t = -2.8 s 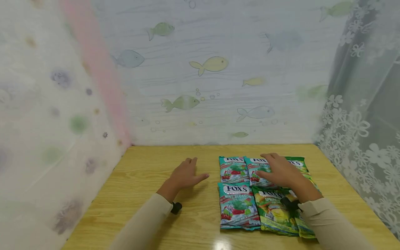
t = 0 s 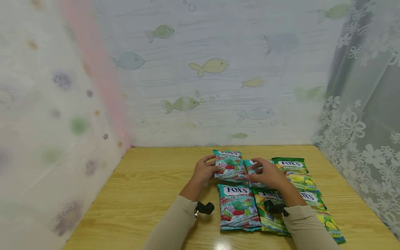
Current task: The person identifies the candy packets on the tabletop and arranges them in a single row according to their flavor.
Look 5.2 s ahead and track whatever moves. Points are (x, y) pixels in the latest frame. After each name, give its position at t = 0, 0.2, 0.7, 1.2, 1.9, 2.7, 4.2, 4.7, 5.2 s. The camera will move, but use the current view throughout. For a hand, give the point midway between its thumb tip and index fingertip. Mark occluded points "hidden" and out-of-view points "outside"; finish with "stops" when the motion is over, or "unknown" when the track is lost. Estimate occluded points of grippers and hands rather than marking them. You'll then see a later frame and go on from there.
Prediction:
teal Fox's Mint Blossom candy packet: (229, 166) (229, 165) (228, 166) (216, 167) (204, 168) (187, 169) (160, 172) (152, 171) (152, 172)
left hand: (217, 161) (217, 160) (214, 161) (203, 162) (191, 163) (176, 165) (146, 170) (136, 170) (136, 171)
right hand: (246, 167) (244, 166) (238, 168) (227, 167) (214, 168) (197, 170) (169, 176) (159, 177) (160, 179)

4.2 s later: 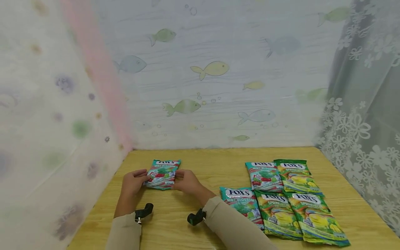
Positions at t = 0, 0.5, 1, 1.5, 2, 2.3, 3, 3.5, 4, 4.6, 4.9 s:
teal Fox's Mint Blossom candy packet: (162, 174) (155, 174) (155, 175) (152, 175) stops
left hand: (147, 173) (138, 173) (137, 174) (134, 175) (137, 175) (139, 177) (135, 174) (134, 165) (154, 156) (175, 157) (188, 160)
right hand: (171, 178) (161, 180) (162, 182) (157, 185) (159, 182) (159, 183) (159, 182) (175, 173) (198, 166) (227, 160) (243, 156)

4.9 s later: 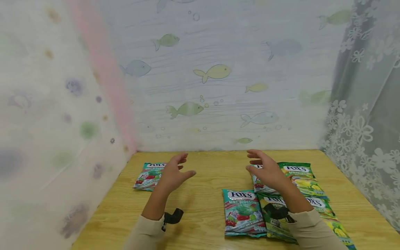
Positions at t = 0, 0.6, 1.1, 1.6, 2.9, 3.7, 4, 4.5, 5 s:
teal Fox's Mint Blossom candy packet: (262, 181) (262, 181) (262, 181) (262, 181) (266, 180) (263, 179) (263, 179) (261, 173) (257, 170)
left hand: (190, 162) (212, 165) (226, 168) (241, 172) (254, 176) (252, 180) (251, 176) (250, 171) (244, 165)
right hand: (245, 158) (263, 154) (268, 156) (273, 160) (272, 166) (268, 167) (268, 166) (267, 163) (266, 163)

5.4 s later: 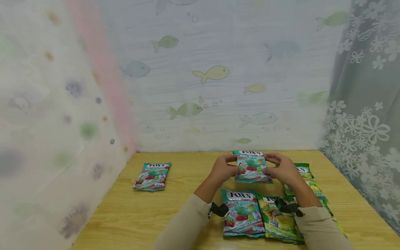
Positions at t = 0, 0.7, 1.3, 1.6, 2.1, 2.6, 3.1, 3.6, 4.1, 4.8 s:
teal Fox's Mint Blossom candy packet: (252, 167) (236, 163) (225, 161) (219, 161) (211, 162) (198, 164) (190, 166) (184, 170) (181, 174) (180, 176)
left hand: (240, 162) (224, 159) (214, 158) (208, 159) (199, 160) (188, 161) (180, 163) (174, 166) (171, 170) (170, 173)
right hand: (261, 161) (247, 158) (237, 157) (232, 157) (223, 157) (211, 159) (202, 161) (196, 165) (192, 169) (190, 172)

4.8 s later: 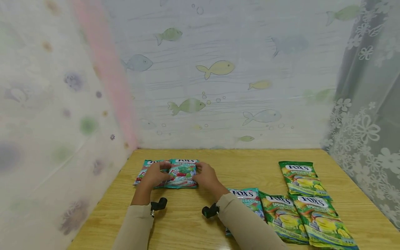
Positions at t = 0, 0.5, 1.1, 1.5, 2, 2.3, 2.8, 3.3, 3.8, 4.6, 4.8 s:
left hand: (171, 171) (171, 173) (171, 173) (171, 173) (171, 173) (173, 172) (181, 168) (192, 169) (206, 175) (225, 188) (224, 191)
right hand: (192, 169) (192, 170) (192, 170) (192, 170) (192, 171) (191, 170) (192, 170) (201, 170) (220, 175) (245, 186) (248, 189)

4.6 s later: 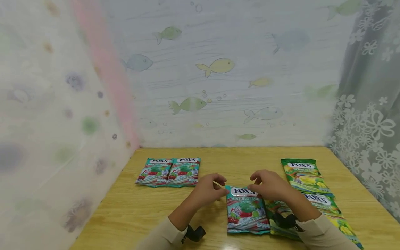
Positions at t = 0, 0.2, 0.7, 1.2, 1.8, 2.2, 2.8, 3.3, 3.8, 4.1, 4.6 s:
teal Fox's Mint Blossom candy packet: (247, 210) (247, 210) (246, 209) (243, 207) (238, 204) (238, 204) (237, 203) (237, 201) (236, 200) (235, 195) (230, 183)
left hand: (226, 186) (226, 189) (227, 196) (223, 195) (221, 195) (223, 199) (222, 202) (222, 199) (221, 194) (220, 188) (215, 176)
right hand: (247, 184) (249, 187) (247, 192) (243, 192) (244, 192) (249, 202) (249, 203) (246, 197) (246, 195) (244, 190) (240, 179)

